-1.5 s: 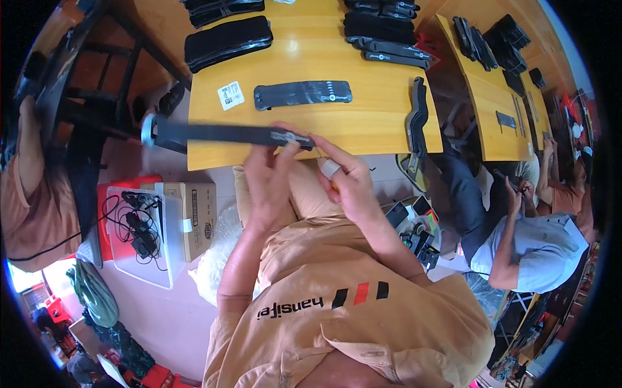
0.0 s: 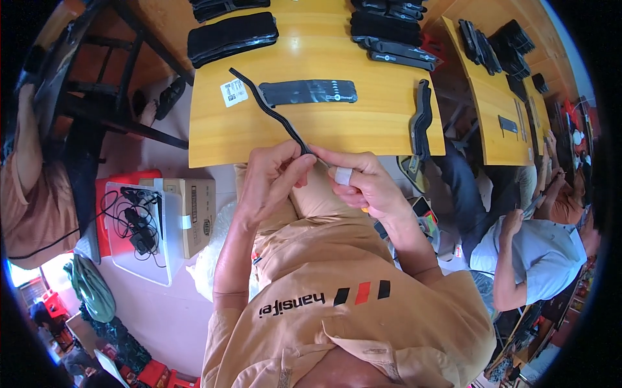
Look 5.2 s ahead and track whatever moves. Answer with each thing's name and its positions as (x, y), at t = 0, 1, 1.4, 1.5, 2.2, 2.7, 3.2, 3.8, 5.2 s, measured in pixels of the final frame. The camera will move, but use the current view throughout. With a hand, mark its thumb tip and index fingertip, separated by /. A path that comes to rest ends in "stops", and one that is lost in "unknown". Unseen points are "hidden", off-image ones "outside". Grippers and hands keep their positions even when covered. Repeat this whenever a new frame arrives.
bundle of dark hook-and-loop straps: (272, 113) (317, 160) (307, 177) (283, 164) (203, 117) stops
dark hook-and-loop strap with logo: hidden hidden (353, 152) (378, 124) (432, 104) (389, 69) (301, 164) (309, 132) (308, 100)
small orange-handled screwdriver: (348, 186) (368, 180) (375, 178) (421, 150) (485, 124) (485, 112) (376, 154) (385, 130) (369, 99)
left hand: (307, 157)/(302, 171) (327, 197)/(317, 218) (277, 182)/(264, 206) (220, 185)/(213, 206) (192, 156)/(198, 166) (193, 157)/(208, 172) (304, 173)/(315, 160) (255, 139)/(256, 136) (259, 102)/(256, 105)
right hand: (335, 174)/(313, 149) (333, 208)/(343, 203) (387, 137)/(376, 142) (442, 107)/(430, 102) (505, 102)/(501, 122) (461, 99)/(461, 85) (350, 163)/(344, 151) (365, 136)/(361, 129) (354, 103)/(355, 99)

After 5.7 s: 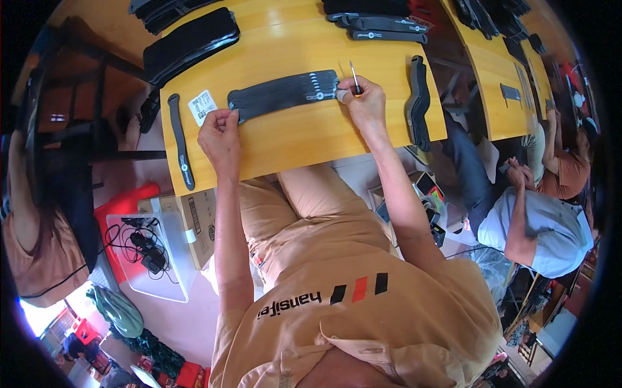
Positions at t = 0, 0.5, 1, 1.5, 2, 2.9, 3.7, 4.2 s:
bundle of dark hook-and-loop straps: (180, 142) (180, 142) (180, 142) (180, 142) (180, 142) (200, 160) (212, 180) (201, 190)
small orange-handled screwdriver: (357, 86) (355, 87) (355, 85) (357, 82) (355, 77) (302, 183) (306, 205) (302, 200)
left hand: (235, 112)/(233, 115) (234, 111)/(233, 115) (233, 112)/(232, 115) (235, 111)/(232, 114) (231, 106)/(228, 109) (235, 169)/(227, 166) (257, 179)/(258, 164) (266, 181)/(259, 166)
right hand: (340, 92)/(341, 88) (341, 92)/(341, 88) (339, 92)/(342, 88) (340, 91)/(342, 88) (340, 87)/(340, 85) (287, 182)/(284, 170) (311, 204)/(289, 168) (309, 203)/(286, 165)

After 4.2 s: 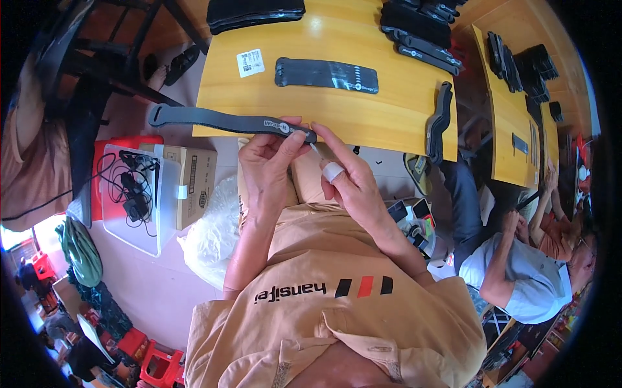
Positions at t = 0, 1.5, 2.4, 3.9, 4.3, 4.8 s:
bundle of dark hook-and-loop straps: (233, 123) (253, 200) (248, 180) (243, 141) (266, 109) (281, 104)
small orange-handled screwdriver: (325, 165) (329, 184) (327, 191) hidden hidden hidden
left hand: (300, 133)/(296, 120) (314, 147)/(304, 128) (297, 135)/(303, 136) (305, 149)/(304, 165) (319, 153)/(310, 159) (316, 162)/(308, 170)
right hand: (331, 169)/(320, 128) (323, 157)/(315, 125) (321, 163)/(310, 131) (345, 170)/(314, 149) (343, 173)/(322, 145) (348, 178)/(326, 155)

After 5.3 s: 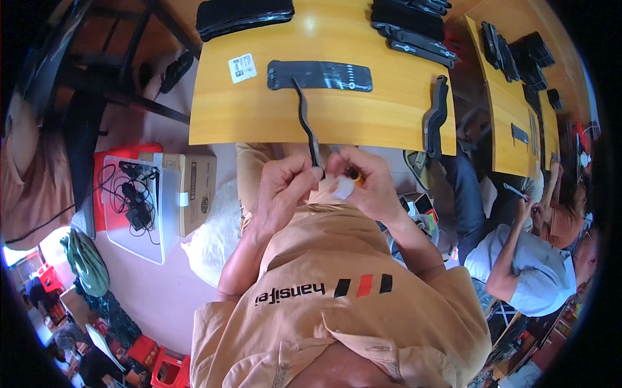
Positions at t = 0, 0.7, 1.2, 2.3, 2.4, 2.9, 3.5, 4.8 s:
bundle of dark hook-and-loop straps: (305, 124) (340, 136) (348, 138) (190, 94) (207, 97) (215, 95) stops
dark hook-and-loop strap with logo: hidden hidden hidden (472, 70) (442, 59) (347, 123) (316, 124) (315, 96)
small orange-handled screwdriver: (352, 174) (351, 174) (405, 161) (502, 138) (496, 129) (428, 149) (400, 121) (385, 94)
left hand: (315, 167)/(310, 187) (323, 161)/(313, 185) (334, 169)/(326, 191) (171, 136)/(184, 140) (206, 122)/(216, 127) (294, 165)/(294, 147) (269, 120)/(271, 114) (271, 88)/(266, 88)
right hand: (332, 173)/(326, 166) (346, 155)/(345, 175) (332, 172)/(343, 186) (511, 105)/(499, 100) (484, 106)/(479, 97) (415, 142)/(407, 124) (376, 126)/(376, 120) (368, 95)/(369, 93)

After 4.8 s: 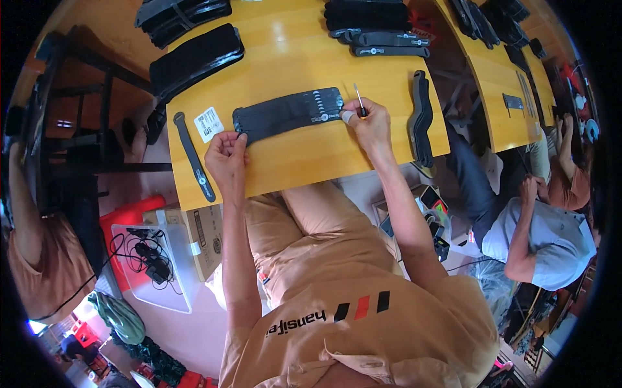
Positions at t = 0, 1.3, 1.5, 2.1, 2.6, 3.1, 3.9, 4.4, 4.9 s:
bundle of dark hook-and-loop straps: (192, 157) (192, 157) (192, 157) (192, 157) (192, 157) (192, 157) (192, 157) (191, 166) (243, 194)
small orange-handled screwdriver: (363, 109) (362, 105) (361, 105) (362, 103) (359, 97) (313, 61) (311, 64) (344, 53) (310, 219)
left hand: (244, 135)/(239, 136) (242, 130)/(239, 134) (242, 130)/(238, 134) (243, 129)/(239, 133) (239, 128)/(231, 129) (321, 141)/(286, 89) (235, 133)/(200, 122) (198, 176)/(192, 176) (265, 201)/(263, 193)
right hand: (345, 114)/(346, 111) (345, 112)/(347, 110) (345, 112)/(347, 109) (344, 111)/(347, 109) (345, 106)/(347, 105) (318, 71)/(320, 67) (317, 74)/(316, 70) (333, 61)/(328, 59) (290, 215)/(288, 208)

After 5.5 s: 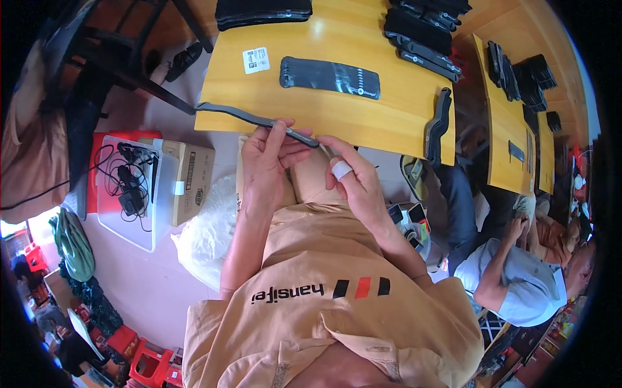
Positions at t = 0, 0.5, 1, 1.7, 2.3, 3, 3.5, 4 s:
bundle of dark hook-and-loop straps: (259, 120) (253, 119) (246, 116) (244, 131) (248, 150) (255, 153) (240, 156) (250, 138)
left hand: (279, 122)/(292, 123) (277, 121)/(289, 120) (282, 122)/(288, 116) (308, 136)/(299, 122) (308, 136)/(304, 130) (300, 137)/(300, 130) (306, 139)/(302, 134) (307, 144)/(304, 142)

